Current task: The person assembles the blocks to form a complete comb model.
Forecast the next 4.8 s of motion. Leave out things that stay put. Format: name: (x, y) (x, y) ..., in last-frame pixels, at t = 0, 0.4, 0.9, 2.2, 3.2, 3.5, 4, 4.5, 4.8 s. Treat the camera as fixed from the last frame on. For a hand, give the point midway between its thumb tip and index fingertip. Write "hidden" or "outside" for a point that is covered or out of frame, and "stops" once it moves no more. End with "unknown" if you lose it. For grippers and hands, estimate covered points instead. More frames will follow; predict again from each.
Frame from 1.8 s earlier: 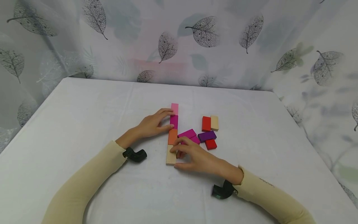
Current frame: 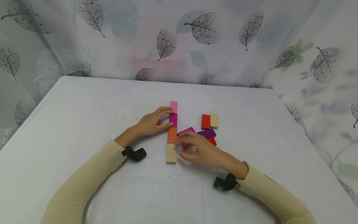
right hand: (179, 152) (182, 146) (188, 141) (200, 129) (206, 124) stops

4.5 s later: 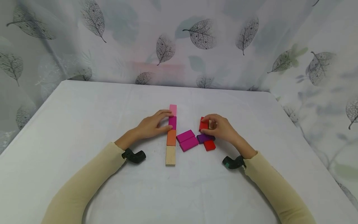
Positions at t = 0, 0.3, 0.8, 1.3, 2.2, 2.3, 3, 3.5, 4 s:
red rectangular block: (204, 124) (204, 125) (204, 124) (203, 124) (200, 127) (200, 127) (197, 129) (195, 131) (194, 133)
right hand: (204, 126) (204, 127) (204, 126) (203, 126) (200, 130) (200, 130) (197, 132) (195, 135) (193, 137)

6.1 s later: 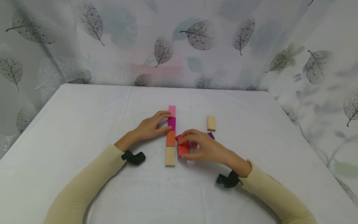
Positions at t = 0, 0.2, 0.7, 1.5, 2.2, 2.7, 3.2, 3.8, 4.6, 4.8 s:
red rectangular block: (183, 147) (182, 148) (179, 154) (175, 162) (172, 173) (171, 178) (171, 182) (172, 182) (170, 179) (170, 179)
right hand: (182, 151) (181, 153) (178, 159) (175, 168) (172, 179) (171, 184) (171, 188) (173, 187) (171, 184) (170, 183)

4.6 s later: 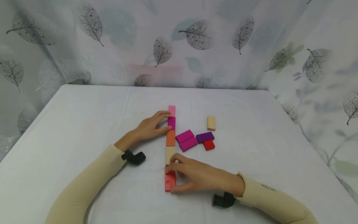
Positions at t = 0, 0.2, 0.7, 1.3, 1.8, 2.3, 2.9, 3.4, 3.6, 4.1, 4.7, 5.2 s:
right hand: (170, 183) (170, 183) (170, 181) (170, 181) (171, 179) (175, 169) (181, 153) (185, 149) stops

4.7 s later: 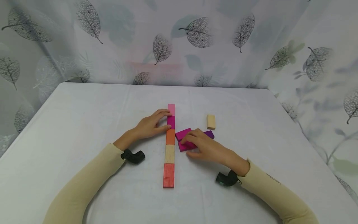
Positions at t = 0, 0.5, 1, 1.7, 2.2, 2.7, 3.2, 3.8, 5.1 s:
magenta rectangular block: (188, 145) (188, 146) (188, 145) (188, 138) (188, 132) (188, 127) (188, 122) (186, 117) (184, 112)
right hand: (186, 150) (186, 150) (186, 149) (186, 141) (187, 135) (186, 129) (188, 124) (184, 119) (183, 112)

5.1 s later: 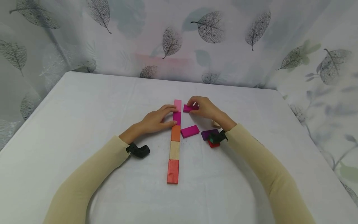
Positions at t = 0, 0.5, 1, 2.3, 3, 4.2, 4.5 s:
right hand: (190, 109) (190, 108) (190, 107) (195, 112) (199, 120) (208, 130) (210, 135)

